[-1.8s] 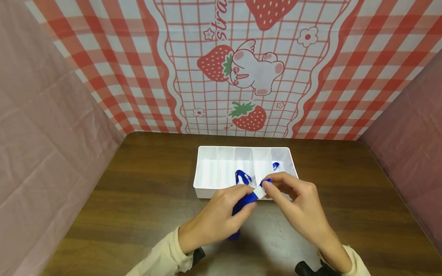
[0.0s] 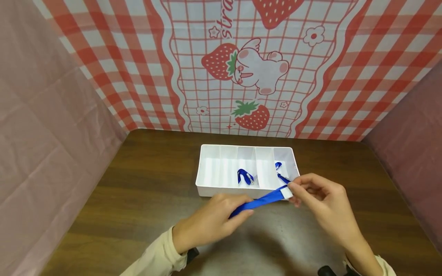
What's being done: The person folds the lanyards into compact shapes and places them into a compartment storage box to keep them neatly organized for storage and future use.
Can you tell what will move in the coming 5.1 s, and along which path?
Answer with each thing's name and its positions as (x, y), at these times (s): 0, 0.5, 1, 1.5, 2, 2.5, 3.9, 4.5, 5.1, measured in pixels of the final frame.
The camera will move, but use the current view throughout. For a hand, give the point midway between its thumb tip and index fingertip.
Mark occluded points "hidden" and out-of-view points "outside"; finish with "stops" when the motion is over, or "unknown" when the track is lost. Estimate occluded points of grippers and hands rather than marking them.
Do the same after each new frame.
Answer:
blue lanyard with white clip: (257, 203) (259, 209) (256, 215) (255, 211) (254, 213) (249, 217) (227, 230) (236, 220) (241, 216)
left hand: (257, 210) (248, 215) (240, 222) (226, 215) (217, 219) (215, 215) (242, 218) (244, 212) (231, 192)
right hand: (294, 186) (303, 197) (308, 200) (311, 200) (308, 202) (304, 213) (248, 221) (247, 223) (251, 222)

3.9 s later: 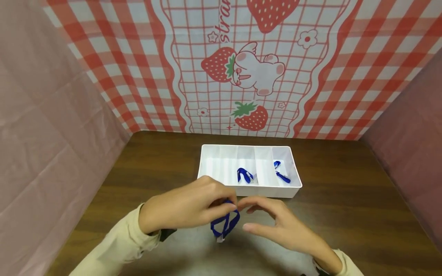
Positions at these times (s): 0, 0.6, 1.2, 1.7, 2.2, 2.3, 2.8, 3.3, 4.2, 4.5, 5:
blue lanyard with white clip: (225, 221) (234, 213) (239, 209) (238, 206) (235, 206) (235, 207) (233, 207) (234, 212) stops
left hand: (239, 209) (241, 204) (230, 186) (216, 184) (204, 187) (202, 189) (198, 195) (200, 197) (203, 202) (205, 198) (204, 206)
right hand: (246, 214) (245, 215) (249, 215) (254, 219) (262, 223) (263, 223) (266, 222) (269, 223) (279, 217) stops

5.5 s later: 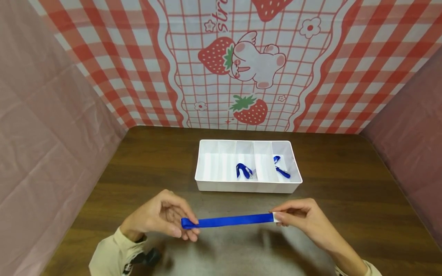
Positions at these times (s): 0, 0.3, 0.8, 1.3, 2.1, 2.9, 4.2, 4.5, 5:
blue lanyard with white clip: (230, 221) (229, 222) (234, 227) (237, 214) (244, 212) (243, 205) (253, 182) (252, 182) (256, 184)
left hand: (194, 226) (194, 226) (211, 226) (230, 206) (251, 214) (255, 201) (239, 176) (240, 172) (242, 188)
right hand: (277, 212) (274, 213) (270, 213) (265, 209) (253, 208) (255, 205) (276, 183) (276, 185) (280, 181)

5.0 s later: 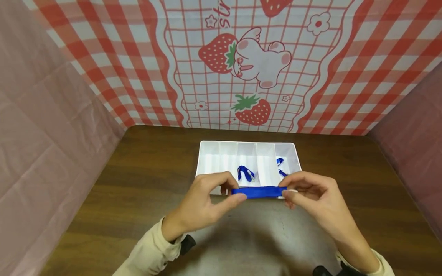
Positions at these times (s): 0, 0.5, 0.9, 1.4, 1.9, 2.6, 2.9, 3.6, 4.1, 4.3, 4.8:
blue lanyard with white clip: (259, 192) (259, 195) (259, 210) (256, 220) (253, 209) (249, 203) (248, 202) (252, 210) (241, 183) (228, 169) (208, 156)
left hand: (245, 196) (246, 190) (246, 217) (247, 231) (252, 212) (258, 200) (258, 194) (251, 211) (223, 193) (224, 196) (225, 196)
right hand: (286, 188) (285, 192) (283, 198) (278, 204) (266, 206) (261, 199) (260, 205) (256, 207) (248, 184) (234, 170) (216, 156)

